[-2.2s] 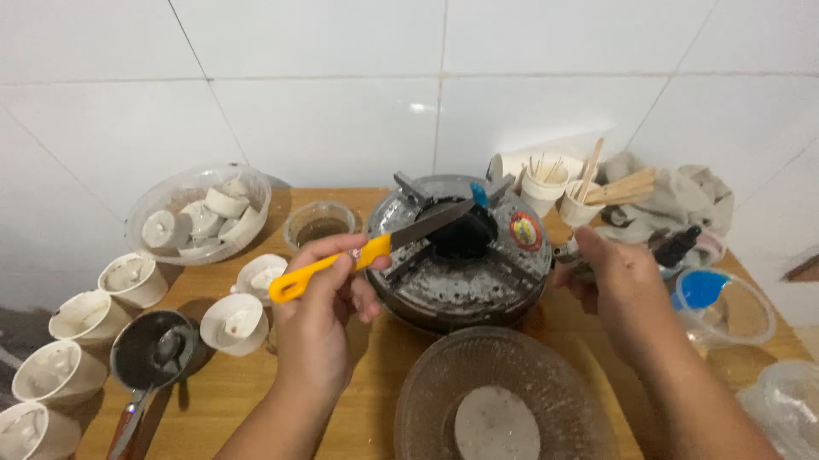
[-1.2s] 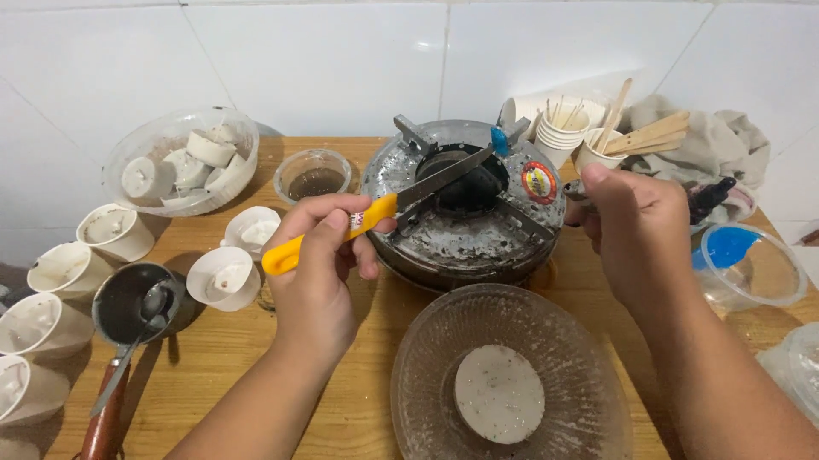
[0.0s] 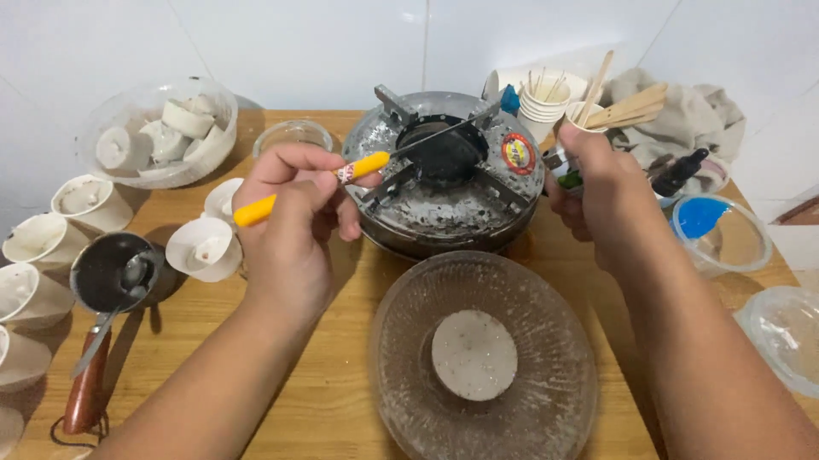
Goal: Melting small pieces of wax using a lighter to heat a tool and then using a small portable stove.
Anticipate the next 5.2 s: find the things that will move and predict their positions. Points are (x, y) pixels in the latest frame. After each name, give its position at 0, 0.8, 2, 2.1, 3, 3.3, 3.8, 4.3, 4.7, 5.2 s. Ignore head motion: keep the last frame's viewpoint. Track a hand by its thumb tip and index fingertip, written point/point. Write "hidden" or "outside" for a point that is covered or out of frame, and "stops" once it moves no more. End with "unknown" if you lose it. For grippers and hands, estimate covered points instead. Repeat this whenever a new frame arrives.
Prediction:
yellow-handled knife: (376, 161) (373, 182) (393, 205) (393, 203) (390, 204) (391, 203) (379, 192) (380, 175) (408, 188) (448, 206)
white and green lighter: (567, 174) (559, 180) (555, 188) (559, 185) (562, 188) (562, 189) (595, 170) (576, 216) (596, 251) (596, 251)
small blue wax piece: (509, 100) (504, 128) (520, 159) (521, 155) (518, 152) (519, 154) (506, 134) (450, 116) (442, 133) (441, 144)
left hand: (328, 182)/(336, 171) (310, 181)/(329, 197) (356, 219)/(358, 208) (354, 221)/(356, 210) (355, 228)/(356, 216) (355, 229)/(357, 217) (345, 209)/(344, 206) (361, 203)/(362, 192) (401, 229)/(401, 194) (437, 240)/(449, 213)
right hand: (569, 128)/(557, 189) (560, 139)/(544, 155) (554, 157)/(544, 196) (557, 156)/(550, 197) (552, 156)/(548, 196) (547, 158)/(551, 196) (617, 124)/(596, 180) (596, 224)/(605, 236) (577, 174)/(609, 192) (458, 247)/(450, 228)

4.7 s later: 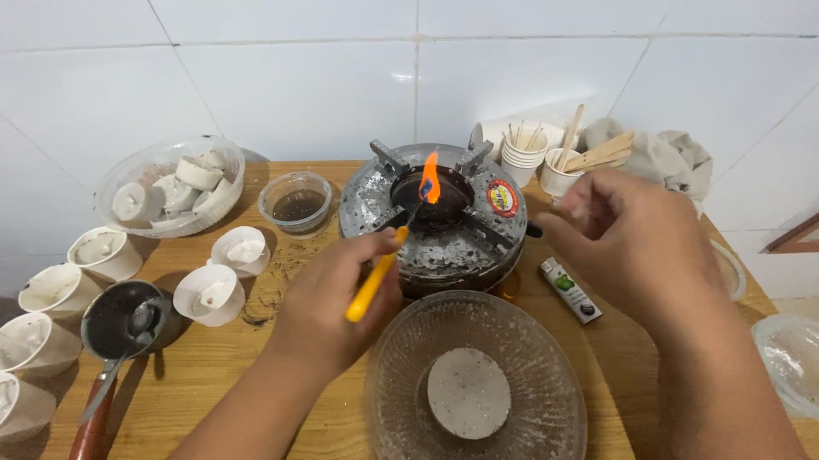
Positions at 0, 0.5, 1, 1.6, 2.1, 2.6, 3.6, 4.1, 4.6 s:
yellow-handled knife: (398, 239) (433, 256) (478, 216) (483, 212) (481, 214) (487, 215) (495, 215) (509, 181) (544, 161)
small blue wax piece: (426, 190) (424, 203) (430, 222) (421, 215) (430, 213) (423, 207) (461, 217) (449, 209) (459, 197)
left hand: (392, 276)/(391, 244) (424, 287)/(435, 261) (401, 270)/(389, 250) (384, 278)/(388, 283) (384, 280)/(375, 298) (210, 365)/(211, 381) (418, 312)/(421, 265) (349, 304)/(350, 275) (343, 312)/(347, 290)
right hand: (550, 223)/(579, 239) (442, 294)/(433, 277) (503, 225)/(502, 197) (512, 217)/(506, 210) (509, 224)/(500, 214) (521, 228)/(514, 218) (517, 235)/(517, 201) (558, 174)/(554, 148) (616, 137)/(617, 121)

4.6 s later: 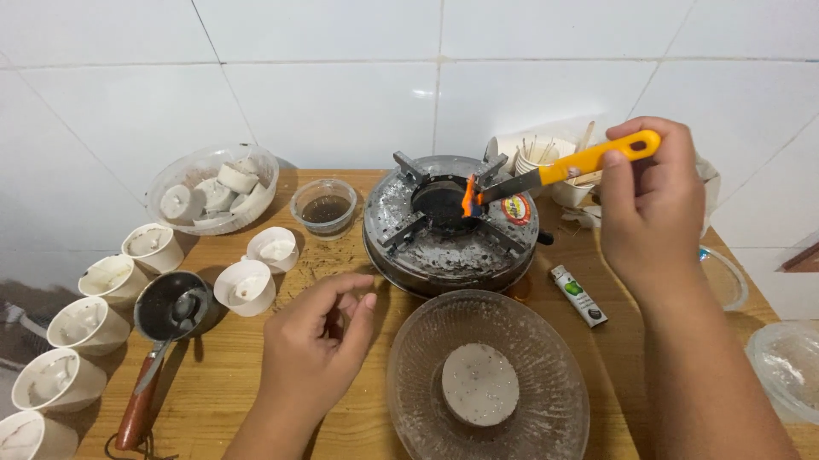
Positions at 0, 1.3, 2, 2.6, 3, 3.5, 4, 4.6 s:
yellow-handled knife: (553, 172) (427, 221) (424, 215) (422, 213) (419, 213) (403, 213) (417, 221) (505, 252)
small blue wax piece: (475, 203) (453, 219) (457, 207) (459, 212) (457, 211) hidden hidden hidden
left hand: (369, 302)/(373, 283) (432, 231)/(433, 216) (419, 228)/(420, 212) (415, 228)/(412, 211) (413, 226)/(408, 212) (395, 227)/(391, 212) (409, 245)/(408, 229) (498, 308)/(511, 272)
right hand: (617, 153)/(618, 138) (553, 240)/(529, 237) (550, 227)/(544, 224) (544, 223)/(547, 223) (546, 221)/(548, 225) (551, 223)/(553, 217) (559, 237)/(548, 239) (516, 324)/(496, 295)

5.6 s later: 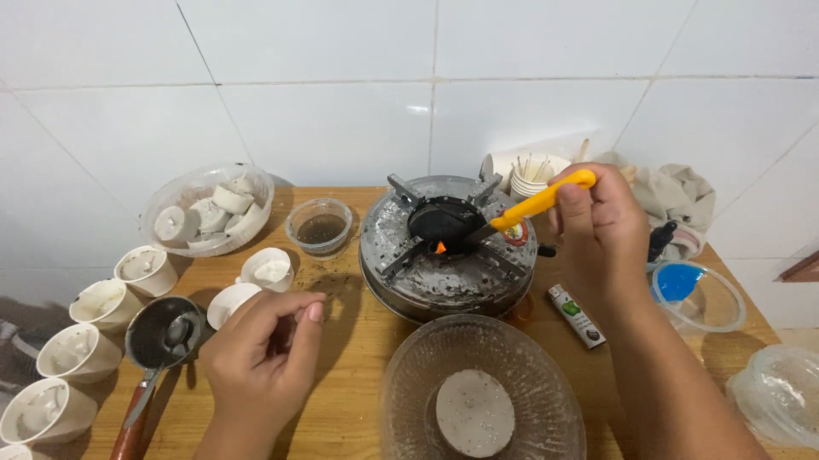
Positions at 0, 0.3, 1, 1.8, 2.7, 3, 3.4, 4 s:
yellow-handled knife: (508, 218) (494, 213) (513, 210) (521, 208) (584, 230) (572, 272) (582, 324) (597, 352)
left hand: (311, 304)/(317, 302) (316, 307)/(325, 306) (337, 304)/(340, 294) (342, 306)/(344, 295) (324, 305)/(330, 298) (324, 307)/(330, 299) (339, 311)/(341, 307) (157, 385)/(123, 361)
right hand: (567, 181)/(550, 188) (552, 182)/(540, 186) (596, 162)/(581, 173) (587, 168)/(570, 174) (615, 211)/(617, 193) (604, 265)/(613, 255) (611, 338)/(623, 333) (598, 281)/(617, 298)

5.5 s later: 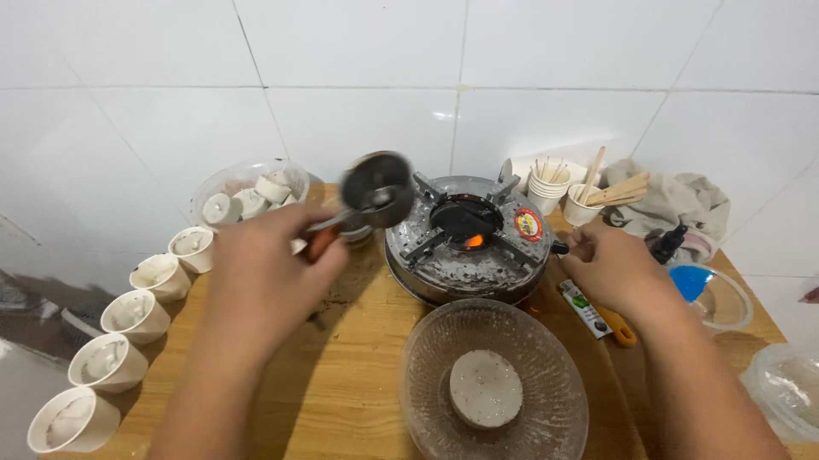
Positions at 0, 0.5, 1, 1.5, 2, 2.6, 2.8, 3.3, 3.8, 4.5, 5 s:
small metal pot with wooden handle: (376, 192) (444, 188) (456, 198) (441, 191) (511, 231) (461, 208) (465, 212) (461, 200) (465, 206) stops
metal spoon: (348, 215) (421, 198) (428, 207) (412, 210) (479, 254) (582, 202) (587, 195) (646, 204) (619, 279) (590, 281) (595, 278)
left hand: (328, 246)/(339, 245) (405, 218)/(405, 210) (414, 225)/(418, 206) (386, 226)/(391, 195) (458, 267)/(459, 240) (429, 232)/(424, 210) (426, 233)/(426, 213) (420, 226)/(423, 205) (423, 233)/(426, 210) stops
right hand: (569, 258)/(570, 252) (566, 244)/(566, 234) (568, 241)/(567, 232) (594, 208)/(588, 210) (480, 285)/(477, 269) (595, 200)/(595, 197) (611, 193)/(612, 190) (696, 176)/(662, 184) (614, 216)/(587, 224) (582, 224)/(565, 237) (596, 222)/(575, 224)

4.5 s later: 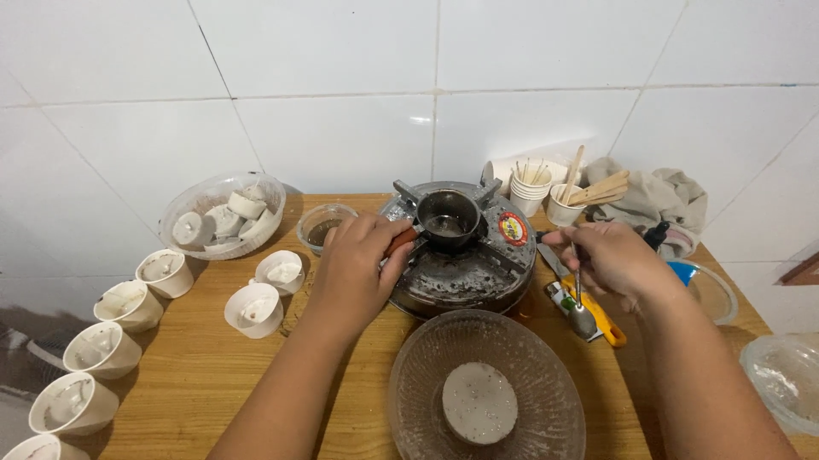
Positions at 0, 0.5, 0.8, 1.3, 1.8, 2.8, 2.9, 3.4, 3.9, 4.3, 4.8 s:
metal spoon: (578, 284) (583, 280) (576, 283) (588, 262) (588, 261) (605, 238) (612, 233) (613, 238) (600, 247) (600, 247) (602, 230)
left hand: (411, 247)/(408, 226) (411, 248)/(410, 226) (412, 248)/(409, 226) (412, 250)/(409, 220) (397, 262)/(398, 238) (419, 268)/(405, 224) (419, 268)/(401, 222) (416, 268)/(398, 226) (417, 268)/(399, 227) (411, 261)/(388, 213) (216, 204)/(209, 199)
right hand: (568, 227)/(551, 241) (581, 224)/(560, 227) (569, 228)/(547, 227) (603, 204)/(572, 211) (601, 203)/(572, 214) (642, 188)/(605, 195) (657, 182)/(624, 189) (662, 195)/(623, 204) (640, 209)/(607, 215) (660, 211)/(622, 210) (652, 207)/(635, 207)

